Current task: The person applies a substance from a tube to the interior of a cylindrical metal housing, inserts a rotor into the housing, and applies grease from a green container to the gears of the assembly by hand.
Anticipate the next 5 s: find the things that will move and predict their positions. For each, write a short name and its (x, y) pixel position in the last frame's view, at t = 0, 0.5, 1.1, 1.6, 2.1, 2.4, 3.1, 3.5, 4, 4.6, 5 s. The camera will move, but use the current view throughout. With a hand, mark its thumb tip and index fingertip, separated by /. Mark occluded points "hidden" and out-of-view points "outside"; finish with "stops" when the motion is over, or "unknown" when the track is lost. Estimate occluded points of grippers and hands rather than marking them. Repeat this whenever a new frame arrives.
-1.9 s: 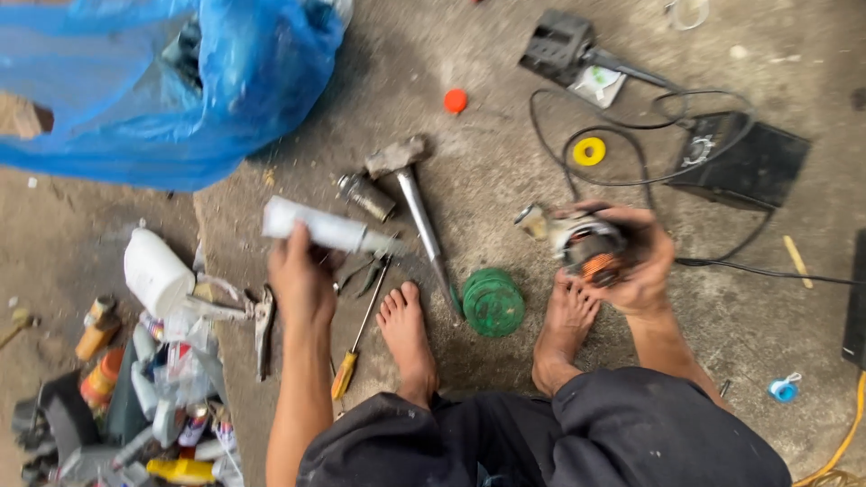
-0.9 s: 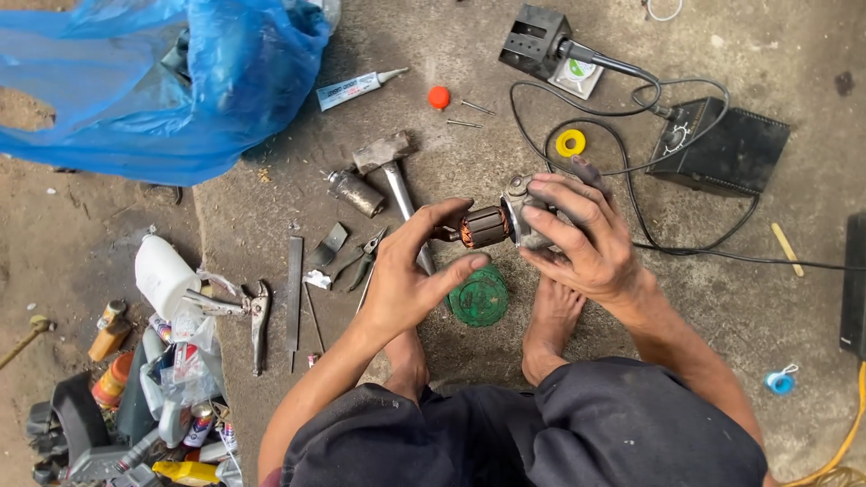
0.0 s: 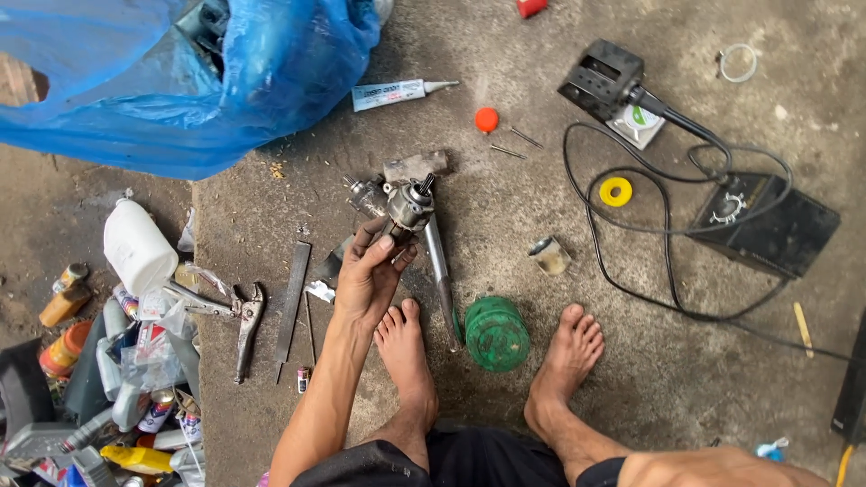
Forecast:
copper-wound rotor with metal end cap: (407, 211) (380, 208) (409, 191) (446, 209) (436, 196) (436, 195) (438, 195) (453, 215) stops
green grease jar: (495, 330) (495, 330) (495, 330) (495, 330) (495, 330) (495, 330) (495, 330) (497, 299) (497, 320) (473, 284) (479, 302)
green jar lid: (498, 340) (498, 340) (498, 340) (498, 340) (498, 340) (498, 340) (498, 340) (498, 340) (493, 324) (443, 296) (461, 307)
cigarette: hidden hidden (517, 163) (499, 144) stops
left hand: (390, 241)/(387, 223) (370, 239)/(358, 210) (399, 212)/(382, 187) (426, 225)/(419, 198) (427, 208)/(421, 185) (427, 205)/(419, 185) (430, 210)/(415, 187) (478, 310)/(482, 274) (487, 360)/(519, 328) (423, 276)/(405, 252) (459, 342)/(482, 297)
right hand: (571, 313)/(589, 315) (568, 340)/(573, 317) (496, 191)/(504, 176) (514, 204)/(517, 190) (468, 210)/(463, 196) (463, 201)/(460, 196) (484, 200)/(473, 176) (510, 328)/(502, 258) (496, 369)/(506, 289) (478, 309)/(468, 278) (477, 333)/(478, 270)

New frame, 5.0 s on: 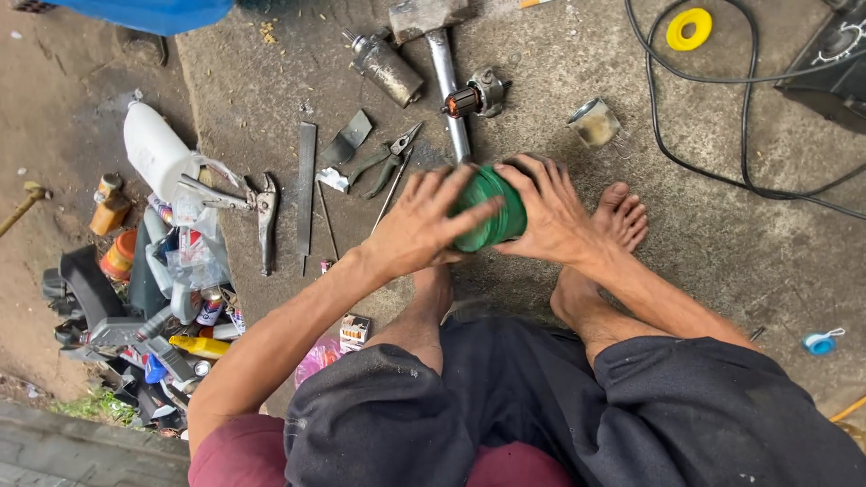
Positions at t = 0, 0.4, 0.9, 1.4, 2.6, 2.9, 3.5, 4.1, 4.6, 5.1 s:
green grease jar: (498, 206) (495, 191) (515, 174) (505, 193) (512, 175) stops
green jar lid: (474, 211) (470, 202) (298, 143) (242, 113) stops
left hand: (471, 251)/(497, 198) (454, 253)/(488, 208) (275, 144)/(289, 131) (393, 218)/(407, 210) (408, 224)/(430, 177) (412, 166)/(419, 139) (425, 155)/(422, 126) (433, 146)/(428, 113) (434, 147)/(424, 108) (426, 129)/(429, 110)
right hand: (493, 240)/(494, 165) (495, 227)/(499, 159) (498, 210)/(545, 138) (511, 244)/(524, 139) (498, 212)/(536, 149) (553, 203)/(563, 157) (479, 124)/(484, 57) (475, 119)/(477, 67) stops

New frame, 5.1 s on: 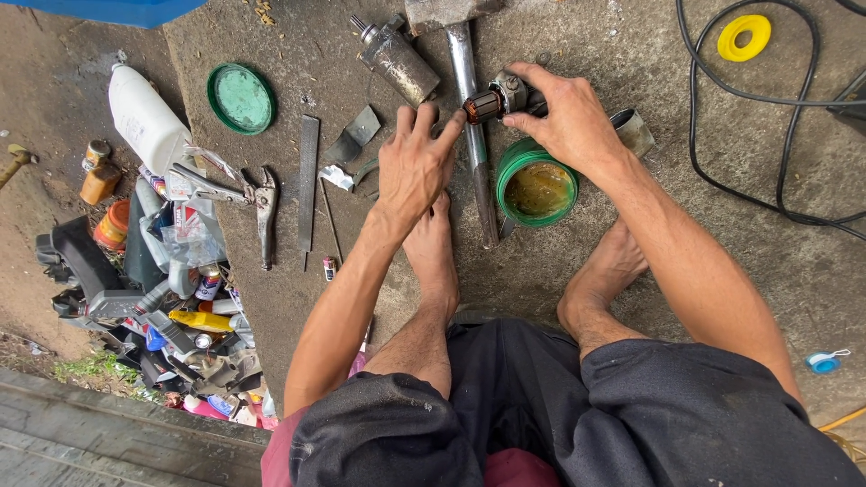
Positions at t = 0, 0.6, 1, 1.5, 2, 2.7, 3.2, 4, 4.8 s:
copper-wound rotor with metal end cap: (497, 99) (494, 100) (496, 102) (506, 101) (506, 97) (503, 98) (502, 98) (500, 100) (487, 121)
left hand: (449, 134)/(454, 114) (447, 149)/(452, 122) (423, 146)/(454, 125) (419, 140)/(447, 126) (437, 141)/(444, 106) (439, 153)/(440, 112) (451, 156)/(453, 118) (439, 144)/(452, 110) (265, 236)/(263, 217)
right hand: (503, 125)/(511, 64) (499, 126)/(506, 65) (502, 127)/(508, 66) (506, 128)/(514, 70) (509, 124)/(515, 65) (508, 122)/(513, 59) (506, 120)/(513, 59) (504, 124)/(511, 62) (491, 142)/(503, 85)

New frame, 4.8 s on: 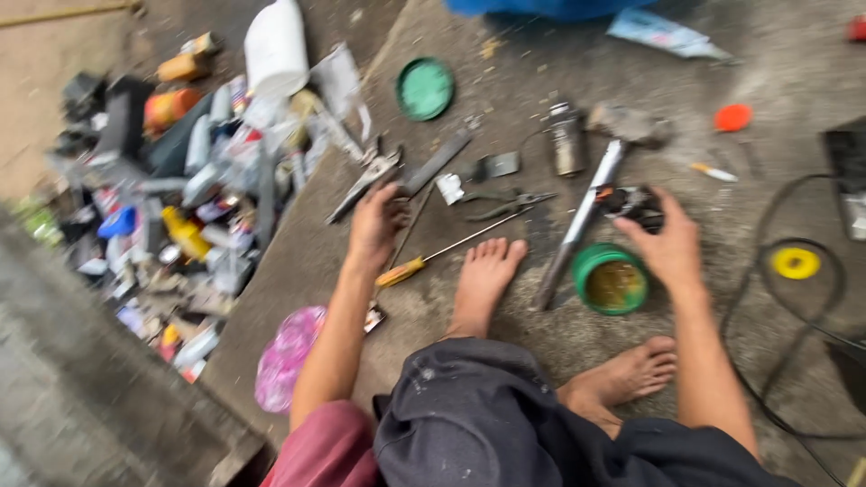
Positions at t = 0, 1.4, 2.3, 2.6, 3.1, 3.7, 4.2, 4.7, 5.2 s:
copper-wound rotor with metal end cap: (631, 206) (634, 199) (659, 228) (781, 290) (813, 346) (849, 392) outside outside outside
left hand: (401, 187)/(403, 172) (507, 213)/(498, 201) (642, 253)/(677, 201) (741, 310)/(828, 251) (772, 363)/(786, 208) (710, 258)/(735, 216) (705, 276)/(711, 247) outside (747, 300)/(771, 270)
right hand: (622, 222)/(653, 189) (693, 305)/(748, 287) (729, 282)/(743, 267) (827, 319)/(825, 287) outside/(860, 320) outside outside outside outside

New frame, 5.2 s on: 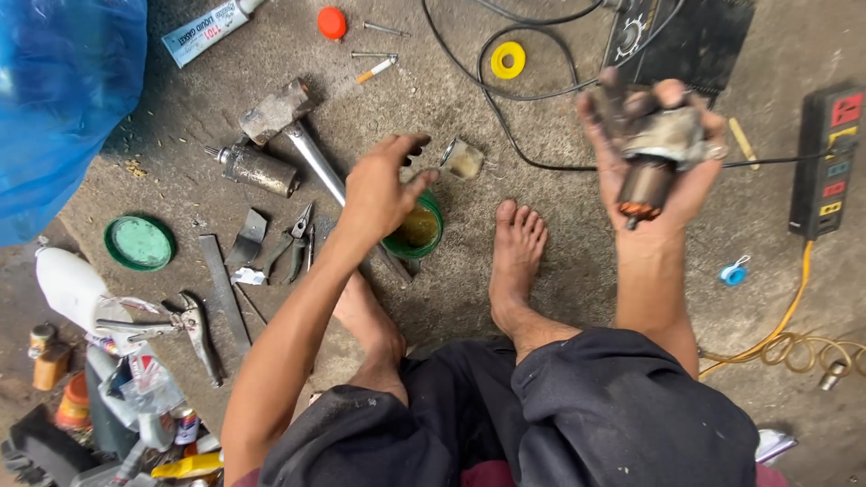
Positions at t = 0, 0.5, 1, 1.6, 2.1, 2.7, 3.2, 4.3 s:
copper-wound rotor with metal end cap: (659, 160) (635, 183) (566, 165) (541, 177) (540, 185) (544, 184) (517, 195) (473, 243)
cylindrical metal housing: (463, 160) (430, 177) (372, 209) (376, 200) (381, 230) (384, 232) (456, 284) (458, 281)
left hand: (439, 175)/(432, 135) (469, 167)/(477, 157) (363, 271)/(329, 184) (388, 260)/(326, 196) (313, 268)/(353, 212) (361, 282)/(386, 223) (446, 335)/(497, 267) (455, 326)/(496, 266)
right hand: (703, 125)/(664, 107) (666, 151)/(641, 143) (599, 95)/(572, 107) (573, 107)/(547, 116) (574, 112)/(548, 122) (582, 111)/(553, 118) (559, 113)/(525, 119) (497, 179)/(466, 185)

